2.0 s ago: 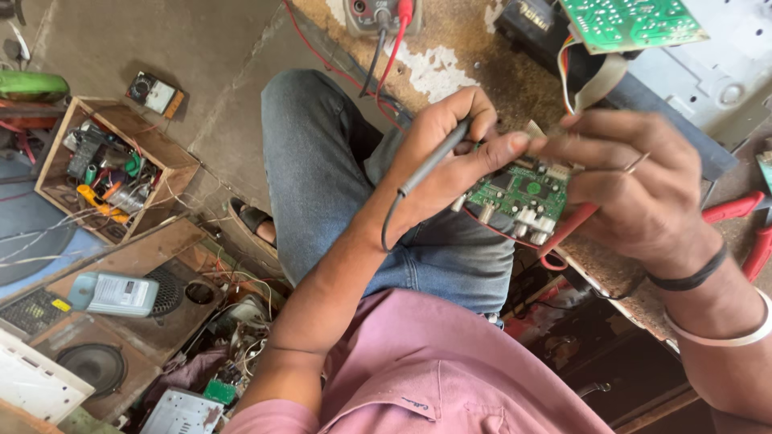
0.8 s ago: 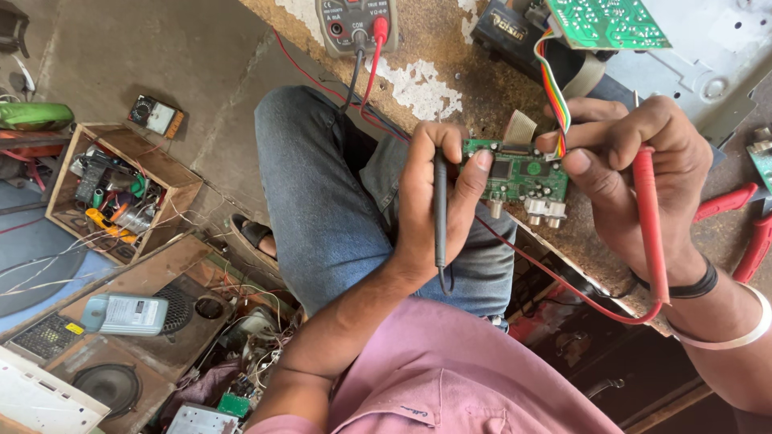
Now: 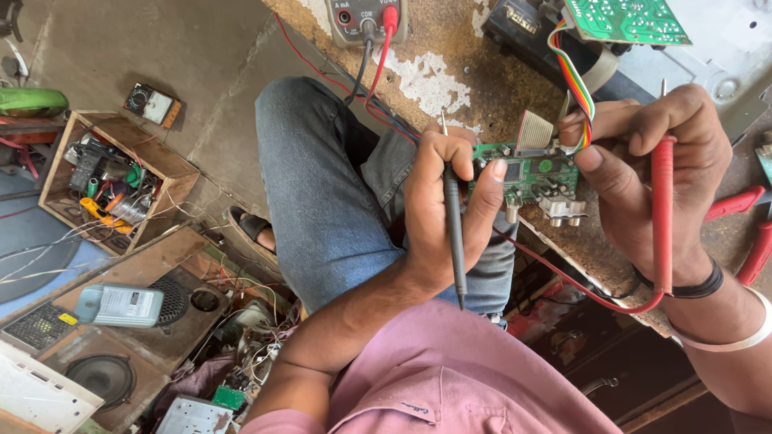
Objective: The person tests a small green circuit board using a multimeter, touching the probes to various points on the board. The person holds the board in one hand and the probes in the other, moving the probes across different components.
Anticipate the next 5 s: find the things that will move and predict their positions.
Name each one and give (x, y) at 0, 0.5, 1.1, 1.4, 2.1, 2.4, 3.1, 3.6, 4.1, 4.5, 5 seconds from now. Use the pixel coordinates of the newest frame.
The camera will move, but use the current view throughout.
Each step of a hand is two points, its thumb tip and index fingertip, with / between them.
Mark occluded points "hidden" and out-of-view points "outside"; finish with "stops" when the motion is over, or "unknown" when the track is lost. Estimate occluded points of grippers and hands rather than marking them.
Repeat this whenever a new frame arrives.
small green circuit board: (531, 178) (523, 174) (514, 173) (510, 171) (510, 170) (512, 172) (519, 179) (522, 181) (505, 172) (494, 160) (494, 160)
black multimeter probe: (455, 224) (462, 237) (451, 232) (450, 227) (453, 229) (456, 231) (458, 237) (461, 239) (431, 213) (398, 233) (409, 241)
red multimeter probe: (662, 207) (650, 200) (637, 197) (637, 202) (639, 199) (638, 200) (639, 197) (636, 198) (588, 205) (597, 217) (598, 261)
left hand: (501, 168)/(465, 181) (509, 177)/(472, 187) (502, 175)/(465, 184) (498, 170)/(460, 181) (500, 168)/(461, 183) (500, 172)/(462, 187) (506, 185)/(465, 199) (505, 187)/(465, 201) (479, 159)/(450, 152) (429, 201)/(411, 150) (443, 209)/(421, 169)
right hand: (584, 149)/(639, 152) (574, 147)/(636, 140) (568, 159)/(636, 131) (569, 165)/(638, 130) (569, 166)/(636, 137) (568, 163)/(634, 136) (576, 165)/(614, 135) (573, 165)/(626, 147) (545, 167)/(601, 161) (554, 166)/(600, 146) (522, 218)/(544, 186)

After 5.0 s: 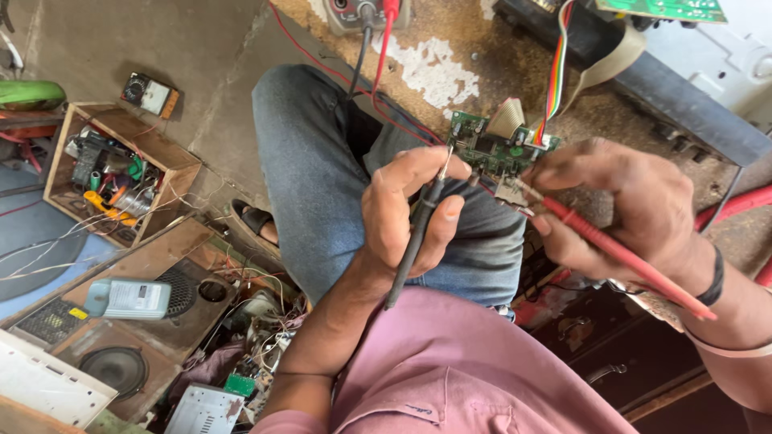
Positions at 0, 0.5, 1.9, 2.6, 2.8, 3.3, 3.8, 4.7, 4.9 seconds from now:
small green circuit board: (501, 151) (507, 144) (532, 139) (566, 138) (555, 140) (528, 139) (508, 147) (518, 142) (521, 139)
black multimeter probe: (417, 235) (422, 223) (421, 200) (453, 211) (455, 208) (452, 210) (443, 213) (399, 242) (407, 239)
red multimeter probe: (621, 253) (633, 211) (663, 207) (679, 183) (704, 203) (666, 262) (652, 251) (665, 253) (664, 252)
left hand: (453, 201)/(430, 159) (463, 175)/(437, 148) (472, 151)/(452, 129) (508, 157)/(491, 138) (503, 155)/(491, 124) (501, 157)/(490, 122) (487, 162)/(480, 132) (441, 226)/(447, 148) (456, 198)/(423, 156)
right hand: (538, 208)/(562, 173) (545, 185)/(570, 150) (585, 152)/(620, 116) (591, 201)/(654, 95) (644, 176)/(662, 105) (559, 204)/(567, 212) (545, 205)/(556, 203) (546, 208)/(562, 198) (552, 205)/(568, 198)

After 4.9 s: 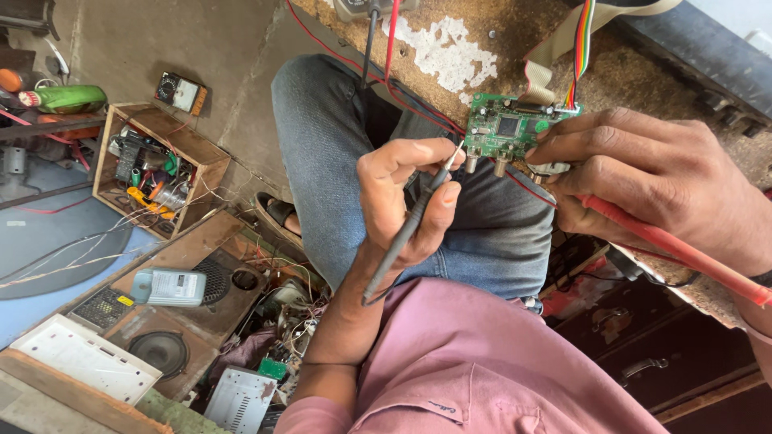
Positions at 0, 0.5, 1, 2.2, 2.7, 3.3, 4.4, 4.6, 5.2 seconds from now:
black multimeter probe: (405, 231) (383, 180) (370, 160) (414, 197) (419, 184) (434, 182) (433, 141) stops
red multimeter probe: (671, 245) (668, 245) (666, 241) (664, 243) (664, 246) (666, 244) (655, 244) (656, 244) (662, 249)
left hand: (452, 190)/(422, 149) (441, 182)/(440, 156) (446, 154)/(445, 137) (479, 166)/(474, 146) (487, 148)/(480, 126) (482, 147)/(483, 124) (486, 137)/(479, 123) stops

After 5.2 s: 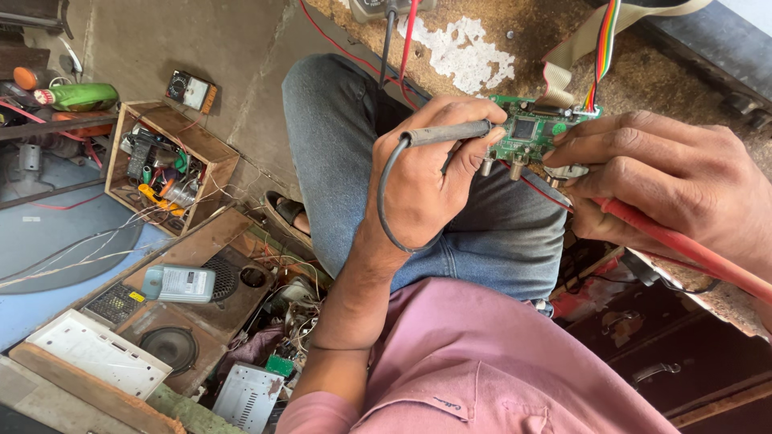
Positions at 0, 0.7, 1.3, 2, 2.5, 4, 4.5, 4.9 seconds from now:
black multimeter probe: (449, 133) (444, 131) (445, 133) (444, 134) (444, 136) (448, 137) (442, 144) (427, 144)
left hand: (500, 134)/(493, 115) (498, 131)/(491, 113) (498, 132)/(494, 115) (499, 132)/(489, 116) (498, 132)/(491, 117) (506, 130)/(497, 109) (502, 137)/(491, 115) (497, 152)/(488, 131)

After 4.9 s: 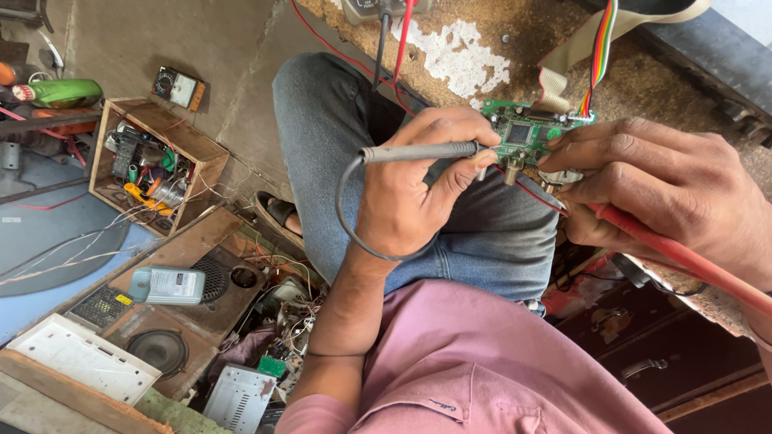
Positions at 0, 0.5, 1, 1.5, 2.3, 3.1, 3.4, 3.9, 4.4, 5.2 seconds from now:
black multimeter probe: (422, 152) (420, 165) (430, 165) (430, 158) (435, 151) (431, 152) (406, 135) (386, 127) (391, 131) (393, 128)
left hand: (492, 161)/(483, 139) (492, 164)/(488, 144) (498, 165)/(490, 146) (495, 164)/(488, 145) (498, 159)/(490, 144) (497, 160)/(489, 144) (482, 159)/(475, 146) (466, 144)/(466, 134) (468, 147)/(466, 140) (469, 144)/(471, 133)

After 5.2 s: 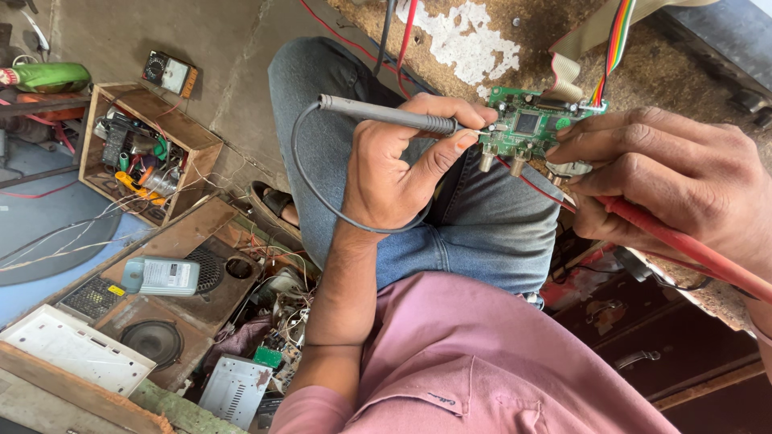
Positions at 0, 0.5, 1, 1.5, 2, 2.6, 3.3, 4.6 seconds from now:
black multimeter probe: (392, 116) (397, 125) (446, 172) (464, 176) (474, 264) (501, 263) (499, 258) (478, 256)
left hand: (472, 133)/(474, 121) (478, 144)/(475, 135) (525, 174)/(514, 151) (523, 170)/(514, 154) (531, 193)/(522, 175) (532, 198)/(533, 188) (529, 192)/(526, 181) (535, 192)/(523, 175)

